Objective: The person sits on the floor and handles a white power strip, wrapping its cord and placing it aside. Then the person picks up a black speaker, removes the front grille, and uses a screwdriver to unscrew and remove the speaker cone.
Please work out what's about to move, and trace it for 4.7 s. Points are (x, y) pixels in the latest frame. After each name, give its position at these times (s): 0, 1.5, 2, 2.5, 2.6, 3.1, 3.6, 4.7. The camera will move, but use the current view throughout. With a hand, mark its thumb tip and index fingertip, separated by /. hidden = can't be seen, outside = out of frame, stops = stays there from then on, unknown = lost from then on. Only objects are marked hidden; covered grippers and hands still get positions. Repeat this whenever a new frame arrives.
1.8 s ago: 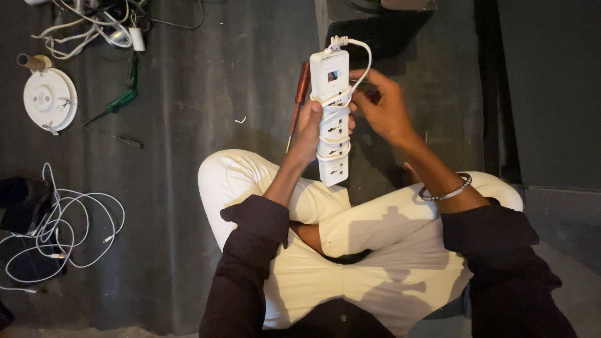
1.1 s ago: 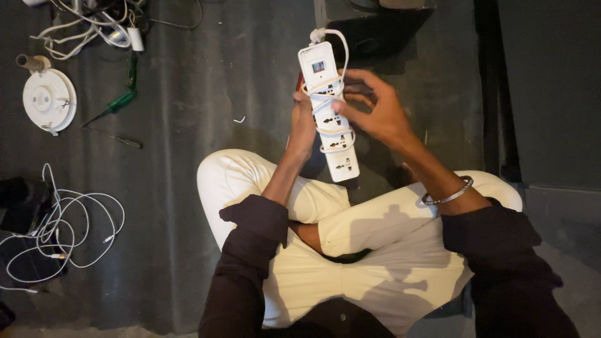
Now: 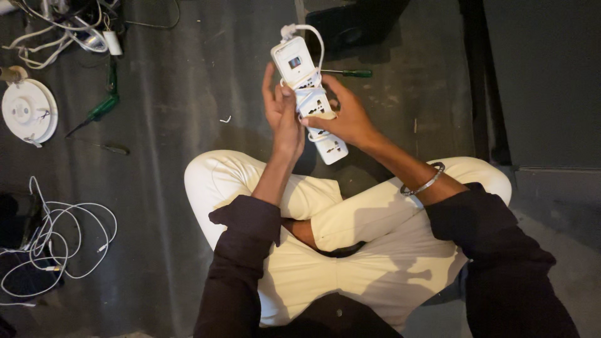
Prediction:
white power strip with wrapped cord: (309, 100) (427, 59) (430, 65) stops
long red screwdriver: (283, 79) (283, 79) (283, 79) (283, 79) (283, 79) (283, 79) (274, 86) (289, 95)
small green screwdriver: (349, 72) (349, 72) (344, 70) (344, 74) (344, 77) (339, 70) (338, 86) (338, 86)
left hand: (286, 88)/(272, 66) (298, 84)/(298, 73) (288, 89)/(289, 86) (278, 94)/(280, 90) (273, 95)/(276, 92) (247, 98)/(249, 92) (233, 103)/(244, 93) (238, 107)/(245, 102)
right hand: (304, 124)/(314, 75) (426, 64)/(440, 26) (352, 97)/(351, 77) (356, 100)/(349, 82) (355, 101)/(350, 83) (339, 101)/(321, 82) (292, 107)/(280, 94) (312, 106)/(316, 98)

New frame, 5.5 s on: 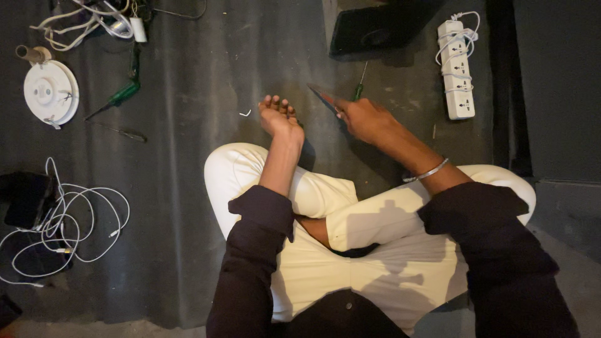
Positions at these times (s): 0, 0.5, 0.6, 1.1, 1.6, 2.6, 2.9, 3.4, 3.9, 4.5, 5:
long red screwdriver: (333, 105) (339, 96) (343, 101) (322, 103) (306, 101) (304, 102) (303, 101) (268, 76) (239, 94) (244, 100) (244, 100)
small green screwdriver: (360, 87) (360, 87) (360, 87) (360, 87) (362, 90) (311, 103) (308, 104) (278, 84) (254, 94) (265, 107) (265, 107)
beige power strip with red switches: hidden hidden hidden hidden hidden hidden hidden hidden outside outside (396, 14)
left hand: (262, 102)/(270, 98) (324, 87)/(329, 81) (327, 88)/(329, 80) (330, 99)/(330, 96) (313, 103)/(311, 97) (308, 95)/(306, 89) (310, 99)/(306, 94) (286, 89)/(274, 79) (274, 103)/(261, 86) (339, 103)/(344, 88) (334, 95)/(334, 78)
right hand: (338, 113)/(333, 105) (351, 124)/(353, 114) (356, 132)/(358, 121) (332, 124)/(328, 105) (348, 110)/(351, 100) (313, 109)/(314, 100) (312, 110)/(317, 107) (309, 108)/(311, 103) (311, 99)/(316, 86) (385, 13)/outside (378, 62)/(400, 33)

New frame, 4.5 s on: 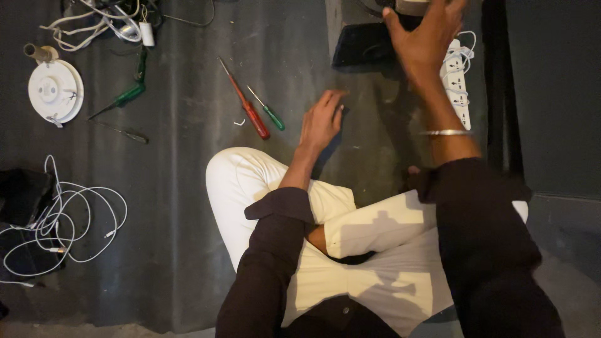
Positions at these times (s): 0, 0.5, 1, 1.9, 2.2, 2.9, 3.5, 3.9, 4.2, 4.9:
beige power strip with red switches: (411, 6) (402, 22) (370, 62) (321, 75) (319, 75) (320, 73) (331, 71) (326, 71) (320, 83) (321, 97)
left hand: (341, 108)/(346, 92) (336, 99)/(337, 82) (347, 91)/(357, 84) (308, 82)/(316, 77) (306, 82)/(310, 75) (311, 81)/(311, 69) (337, 99)/(313, 65) (321, 93)/(319, 83) (322, 92)/(330, 70) (278, 97)/(334, 71)
right hand: (391, 19)/outside (382, 69)/(405, 40) (359, 136)/(376, 107) (355, 148)/(356, 117) (356, 147)/(360, 113) (351, 129)/(377, 90) (360, 116)/(379, 86) (366, 115)/(378, 86) (343, 143)/(357, 96) (339, 153)/(358, 102)

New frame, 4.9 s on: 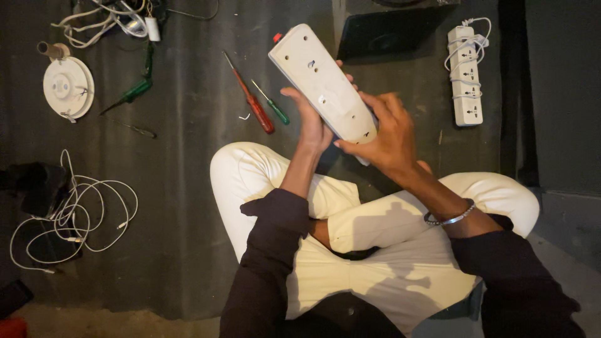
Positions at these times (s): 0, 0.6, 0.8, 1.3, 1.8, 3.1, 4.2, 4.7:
beige power strip with red switches: (324, 89) (326, 92) (333, 94) (348, 91) (354, 98) stops
left hand: (281, 90)/(337, 64) (291, 92)/(333, 67) (324, 94)/(339, 68) (359, 112)/(345, 59) (370, 123)/(354, 70) (369, 124)/(355, 74) (371, 128)/(355, 74) (370, 129)/(357, 71)
right hand: (342, 146)/(361, 95) (339, 148)/(358, 94) (341, 138)/(362, 86) (371, 102)/(367, 81) (360, 106)/(367, 92) (362, 110)/(372, 93) (371, 103)/(366, 96) (370, 107)/(366, 88)

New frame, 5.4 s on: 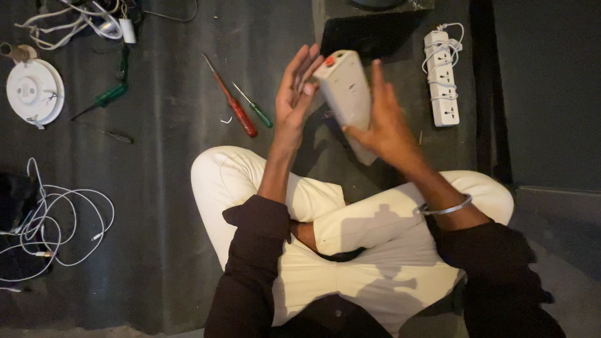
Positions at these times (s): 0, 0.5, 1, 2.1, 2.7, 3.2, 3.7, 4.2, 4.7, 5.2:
beige power strip with red switches: (349, 101) (443, 65) (459, 77) stops
black speaker box: (372, 26) (372, 26) (372, 26) (357, 26) (365, 36) (383, 48) (365, 46) (362, 50) (361, 44) (360, 42)
round black speaker grille: (377, 3) (377, 3) (377, 3) outside (371, 16) (376, 80) (338, 96) (334, 99) (335, 90) (337, 93)
left hand: (312, 85)/(306, 48) (320, 89)/(317, 67) (326, 95)/(324, 74) (323, 90)/(321, 76) (326, 90)/(322, 76) (353, 111)/(319, 81) (306, 93)/(274, 84) (331, 92)/(300, 75) (335, 93)/(298, 61) (335, 96)/(326, 68)
right hand: (347, 132)/(382, 62) (428, 73)/(473, 25) (439, 82)/(478, 38) (350, 59)/outside (352, 98)/(365, 42) (389, 89)/(424, 21) (345, 114)/(361, 68) (354, 114)/(372, 100) (346, 127)/(374, 87) (351, 122)/(366, 90)

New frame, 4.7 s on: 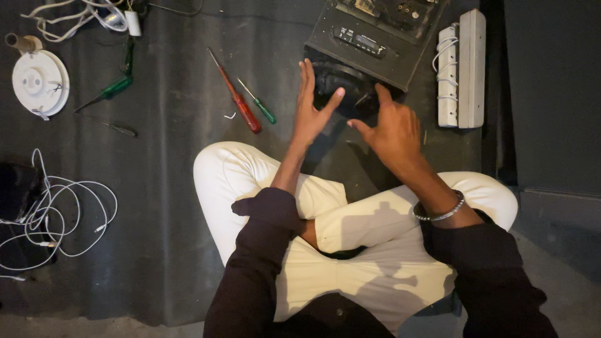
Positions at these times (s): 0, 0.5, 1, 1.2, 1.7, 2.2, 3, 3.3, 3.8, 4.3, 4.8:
round black speaker grille: (344, 88) (347, 91) (348, 91) (349, 92) (350, 95) (344, 94) (347, 97) (347, 98) (341, 107) (331, 125) (322, 117)
left hand: (342, 91)/(305, 58) (342, 94)/(335, 66) (340, 95)/(341, 68) (343, 94)/(341, 70) (347, 90)/(343, 72) (345, 94)/(342, 74) (346, 107)/(340, 76) (350, 102)/(341, 75) (353, 115)/(335, 94) (307, 80)/(302, 79) (275, 71)/(283, 75)
right hand: (352, 126)/(381, 86) (357, 120)/(373, 89) (349, 123)/(368, 89) (348, 123)/(367, 88) (350, 128)/(362, 82) (336, 150)/(348, 93) (334, 150)/(347, 107) (335, 148)/(353, 96) (351, 123)/(361, 95) (345, 148)/(355, 138) (343, 133)/(346, 121)

